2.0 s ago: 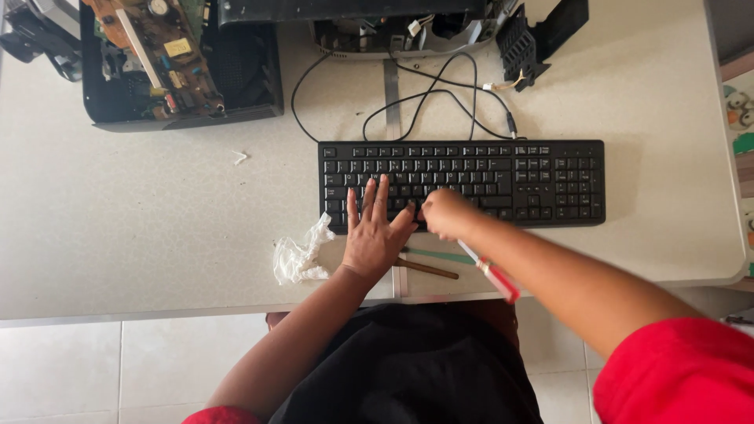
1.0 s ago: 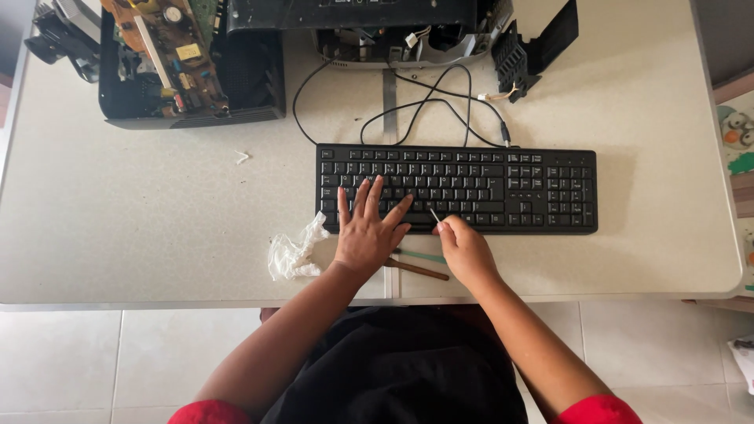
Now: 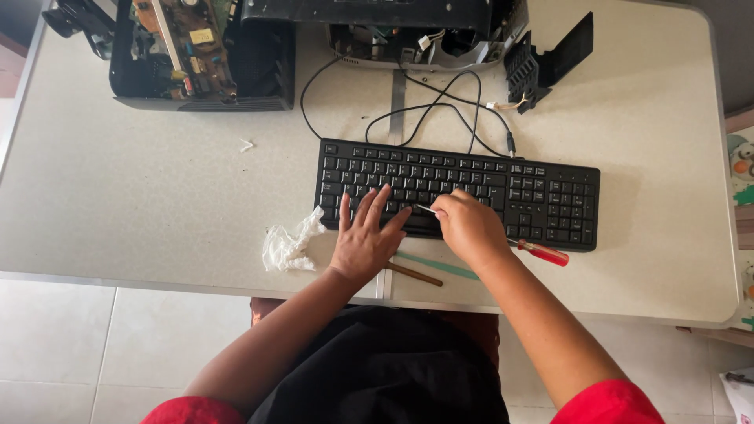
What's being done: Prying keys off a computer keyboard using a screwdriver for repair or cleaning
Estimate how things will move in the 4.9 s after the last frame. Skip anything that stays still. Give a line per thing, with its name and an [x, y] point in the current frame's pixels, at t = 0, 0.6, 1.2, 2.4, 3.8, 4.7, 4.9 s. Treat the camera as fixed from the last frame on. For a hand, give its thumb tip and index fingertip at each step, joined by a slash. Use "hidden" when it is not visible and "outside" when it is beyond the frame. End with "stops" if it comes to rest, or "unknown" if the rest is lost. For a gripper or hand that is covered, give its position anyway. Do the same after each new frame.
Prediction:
red-handled screwdriver: [492, 234] [461, 238] [425, 275] [460, 249] [469, 227] [475, 260] [472, 256]
left hand: [405, 229]/[410, 208] [403, 230]/[407, 208] [439, 310]/[431, 310] [406, 215]/[415, 206] [407, 224]/[415, 205] [405, 211]/[403, 192] [415, 207]/[404, 190]
right hand: [440, 214]/[439, 214] [427, 211]/[426, 212] [415, 222]/[417, 217] [460, 256]/[442, 228] [467, 227]/[446, 207] [468, 263]/[456, 253] [471, 259]/[456, 248]

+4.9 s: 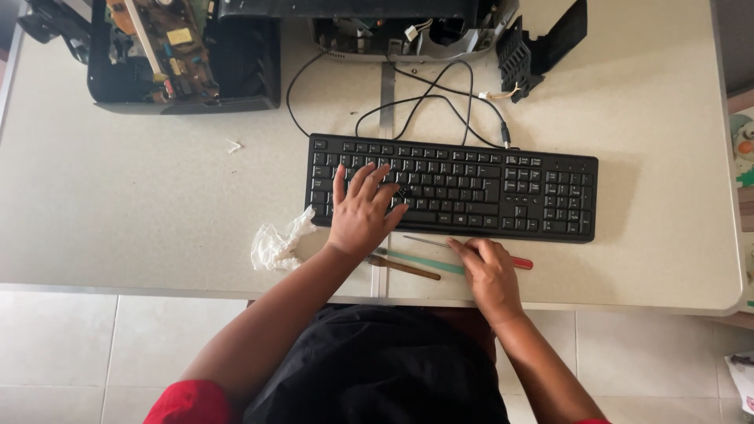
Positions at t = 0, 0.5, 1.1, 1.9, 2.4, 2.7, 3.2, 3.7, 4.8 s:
black keycap: [404, 192] [408, 197] [419, 231] [409, 222] [400, 188] stops
left hand: [407, 203]/[395, 187] [416, 203]/[404, 196] [414, 227]/[416, 238] [406, 216]/[418, 227] [381, 207]/[384, 195] [385, 198]/[386, 184] [391, 197]/[394, 185] stops
right hand: [467, 254]/[451, 243] [447, 233]/[438, 212] [426, 240]/[422, 217] [404, 232]/[408, 215] [405, 189]/[402, 183] [403, 186]/[403, 180] [408, 195]/[405, 179] [407, 196]/[406, 185] [430, 207]/[411, 183]

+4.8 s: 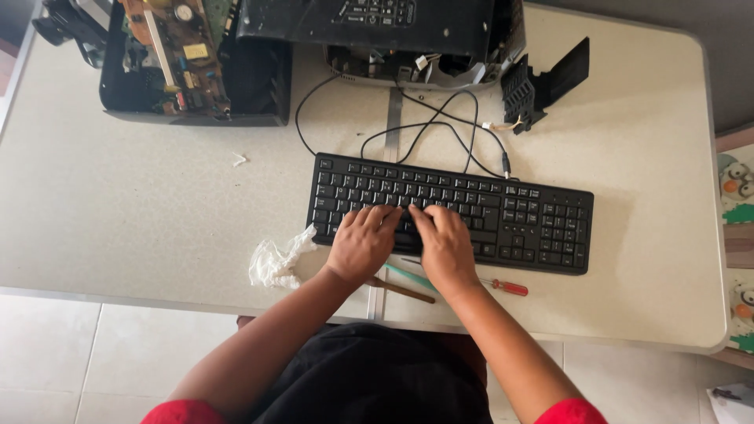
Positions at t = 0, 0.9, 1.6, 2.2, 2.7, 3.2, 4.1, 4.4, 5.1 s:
red-handled screwdriver: [474, 278] [474, 278] [474, 278] [465, 274] [479, 256] [478, 244] [452, 258] [459, 268] [484, 291]
left hand: [391, 226]/[399, 209] [397, 235]/[398, 215] [396, 237]/[398, 213] [390, 238]/[406, 225] [391, 238]/[405, 226] [392, 240]/[405, 227] [394, 238]/[408, 227] [390, 231]/[406, 211] [397, 235]/[405, 214]
right hand: [430, 231]/[413, 206] [424, 226]/[410, 214] [436, 232]/[419, 218] [462, 283]/[464, 269] [475, 258]/[460, 250] [468, 251]/[449, 238] [454, 266]/[435, 239] [460, 276]/[446, 252] [480, 293]/[466, 270]

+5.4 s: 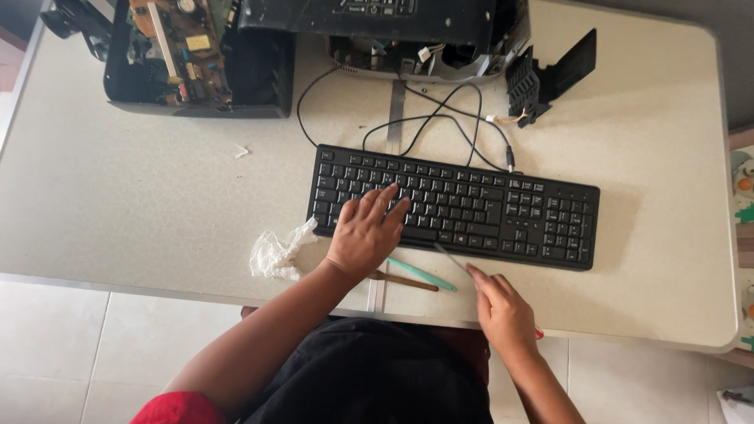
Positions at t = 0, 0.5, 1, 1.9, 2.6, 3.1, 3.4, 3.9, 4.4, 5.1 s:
red-handled screwdriver: [488, 289] [483, 246] [457, 251] [449, 250] [448, 275] [441, 267] [480, 223] [487, 217] [467, 231] [486, 276]
black keycap: [407, 206] [407, 206] [407, 206] [407, 206] [407, 206] [407, 206] [407, 206] hidden hidden [374, 223]
left hand: [399, 221]/[407, 200] [400, 222]/[399, 197] [399, 223]/[401, 196] [397, 223]/[400, 199] [403, 224]/[398, 191] [403, 223]/[396, 196] [403, 223]/[397, 198] [402, 224]/[398, 197] [403, 222]/[398, 193] [382, 240]/[369, 217]
right hand: [482, 290]/[470, 267] [465, 244]/[441, 227] [453, 252]/[433, 229] [445, 255]/[429, 234] [442, 259]/[432, 241] [434, 248]/[428, 243] [456, 216]/[450, 217] [428, 207]/[448, 219] [417, 222]/[438, 234] [455, 266]/[457, 261]

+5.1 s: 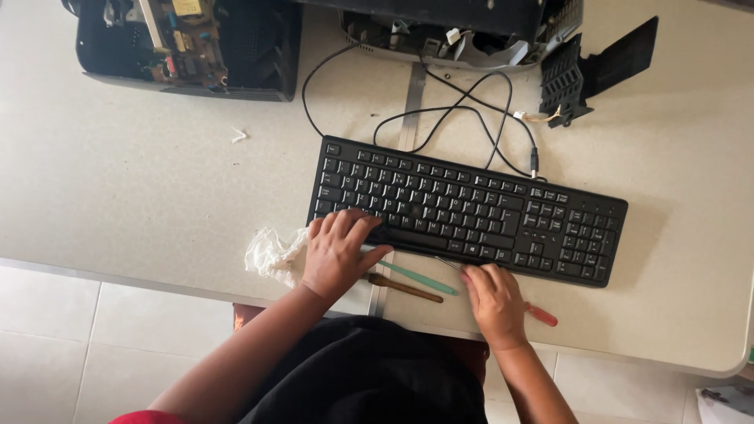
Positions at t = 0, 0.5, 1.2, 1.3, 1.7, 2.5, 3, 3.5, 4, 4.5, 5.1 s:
black keycap: [382, 227] [386, 246] [387, 266] [386, 266] [386, 266] [419, 293] [421, 286] [435, 291] [419, 292] [405, 308] [357, 247]
left hand: [389, 247]/[377, 221] [398, 257]/[392, 238] [399, 278]/[392, 258] [397, 279]/[388, 258] [395, 279]/[385, 256] [408, 297]/[423, 265] [418, 287]/[418, 275] [421, 288]/[423, 288] [426, 302]/[414, 278] [402, 312]/[405, 294] [358, 241]/[358, 232]
right hand: [464, 275]/[466, 270] [446, 224]/[425, 203] [431, 214]/[405, 195] [436, 216]/[410, 198] [454, 237]/[431, 215] [416, 305]/[426, 285] [415, 303]/[431, 274] [436, 297]/[445, 290] [420, 299]/[427, 297] [414, 313]/[414, 314] [408, 275]/[413, 265]

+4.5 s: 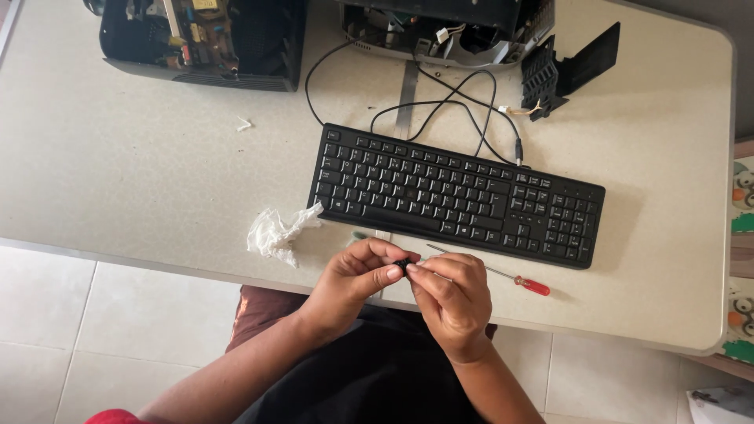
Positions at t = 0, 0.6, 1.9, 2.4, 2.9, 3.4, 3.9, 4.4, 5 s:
black keycap: [403, 266] [356, 223] [417, 253] [416, 246] [393, 229] [395, 231] [382, 225] [409, 228] [418, 204]
mint green toothbrush: [401, 253] [399, 248] [451, 239] [450, 261] [443, 254] [436, 261] [425, 255] [434, 254] [434, 254]
left hand: [400, 272]/[403, 256] [357, 217]/[356, 210] [414, 244]/[412, 257] [408, 254]/[417, 236] [386, 240]/[392, 213] [390, 239]/[399, 218] [375, 221]/[378, 221] [406, 226]/[405, 229] [408, 210]/[408, 210]
right hand: [412, 268]/[412, 266] [404, 256]/[408, 247] [421, 262]/[423, 243] [417, 264]/[425, 244] [454, 275]/[437, 263] [450, 282]/[432, 274] [432, 264]/[428, 252] [410, 232]/[408, 215] [416, 210]/[419, 194]

